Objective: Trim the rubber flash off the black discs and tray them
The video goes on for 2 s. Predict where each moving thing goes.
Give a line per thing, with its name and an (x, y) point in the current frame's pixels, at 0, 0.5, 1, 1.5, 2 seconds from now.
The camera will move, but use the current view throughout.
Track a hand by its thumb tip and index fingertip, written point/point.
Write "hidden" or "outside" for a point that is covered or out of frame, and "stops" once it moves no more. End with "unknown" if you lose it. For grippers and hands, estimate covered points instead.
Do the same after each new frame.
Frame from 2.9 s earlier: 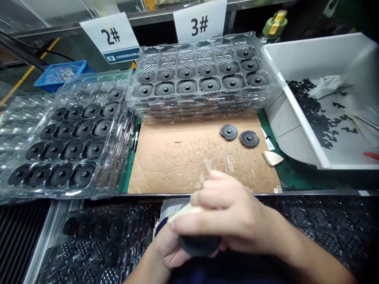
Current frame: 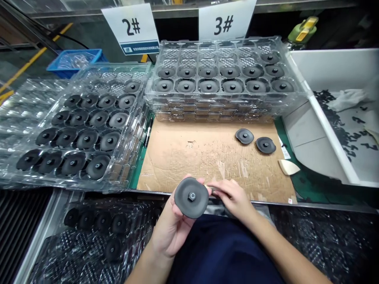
black rubber disc: (191, 197) (192, 200) (201, 210) (194, 207) (210, 208)
cream wedge sponge: (207, 209) (197, 212) (206, 192) (215, 177) (215, 177)
left hand: (179, 205)/(189, 178) (191, 209)/(194, 183) (188, 211)/(199, 182) (174, 206)/(196, 185) (215, 223)/(185, 180)
right hand: (221, 187)/(211, 182) (199, 214)/(183, 201) (223, 200)/(202, 194) (228, 181)/(221, 172) (235, 196)/(228, 188)

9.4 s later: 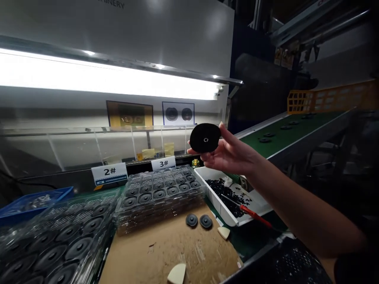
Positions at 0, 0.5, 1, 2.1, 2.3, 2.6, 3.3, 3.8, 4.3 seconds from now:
black rubber disc: (205, 138) (178, 211) outside (159, 256) (167, 252) (171, 259) (170, 265) stops
cream wedge sponge: (177, 274) (177, 274) (177, 274) (182, 269) (183, 233) (171, 245) (189, 244) (193, 268) (193, 274)
right hand: (219, 124)/(193, 142) (188, 207)/(167, 203) outside (185, 270)/(179, 267) (185, 243)/(179, 235) (174, 252)/(164, 245) (191, 250)/(185, 241) (194, 272)/(189, 265) (193, 277)/(187, 270)

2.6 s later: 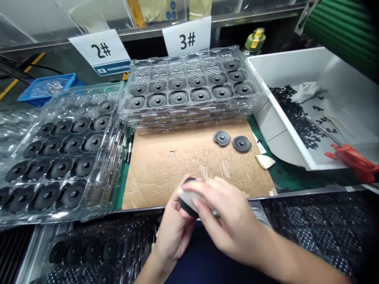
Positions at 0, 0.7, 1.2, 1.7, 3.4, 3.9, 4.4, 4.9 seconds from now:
black rubber disc: (190, 198) (187, 219) (189, 220) (190, 220) (195, 222) (190, 219) (185, 217) (180, 215)
cream wedge sponge: (191, 200) (224, 197) (221, 210) (220, 215) (219, 194) (184, 246) (180, 225) (200, 194)
left hand: (191, 204)/(188, 180) (177, 230)/(185, 193) (180, 231)/(186, 194) (180, 230)/(188, 195) (187, 235)/(197, 196) unknown
right hand: (195, 209)/(179, 193) (225, 200)/(216, 185) (221, 210)/(214, 198) (218, 213)/(210, 202) (221, 191)/(212, 182) (218, 260)/(188, 255) (189, 237)/(170, 224) (210, 193)/(201, 187)

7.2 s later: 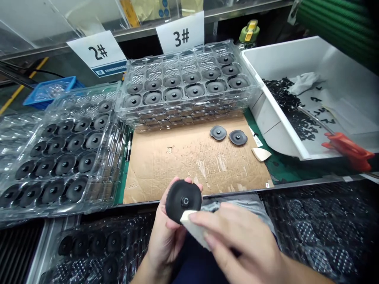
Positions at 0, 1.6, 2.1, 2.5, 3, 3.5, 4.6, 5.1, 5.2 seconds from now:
black rubber disc: (184, 201) (191, 215) (189, 206) (188, 199) (185, 193) (180, 200) (195, 202) (201, 204) (201, 204)
cream wedge sponge: (195, 226) (185, 181) (220, 178) (183, 195) (212, 178) (168, 209) (212, 169) stops
left hand: (183, 216)/(176, 182) (176, 222)/(189, 186) (171, 212)/(186, 184) (175, 205)/(182, 181) (175, 200)/(180, 179) (173, 206)/(177, 180) (199, 222)/(155, 179) (198, 226)/(185, 185) (193, 224)/(193, 199)
right hand: (210, 232)/(192, 217) (196, 188)/(180, 181) (218, 187)/(206, 174) (203, 194)/(184, 189) (209, 186)/(200, 174) (184, 218)/(164, 205) (216, 193)/(209, 184) (202, 209)/(201, 197) (206, 199)/(204, 188)

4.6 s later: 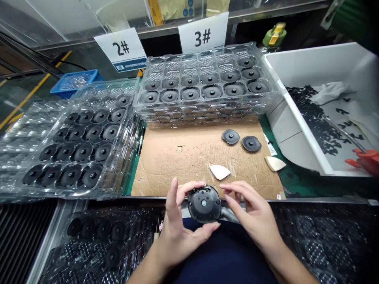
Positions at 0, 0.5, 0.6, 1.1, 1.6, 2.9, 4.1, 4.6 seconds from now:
black rubber disc: (204, 204) (209, 206) (209, 206) (85, 267) (96, 255) stops
left hand: (208, 224)/(171, 176) (208, 228)/(198, 185) (203, 225)/(204, 200) (91, 261)/(93, 254) (86, 274)/(78, 270) (166, 170)/(173, 168) (154, 204)/(144, 190) (153, 205)/(140, 192)
right hand: (227, 197)/(221, 187) (214, 212)/(213, 199) (217, 201)/(215, 191) (189, 202)/(186, 197) (188, 202)/(185, 199) (184, 191)/(177, 192) (177, 190)/(181, 193) (178, 190)/(181, 194)

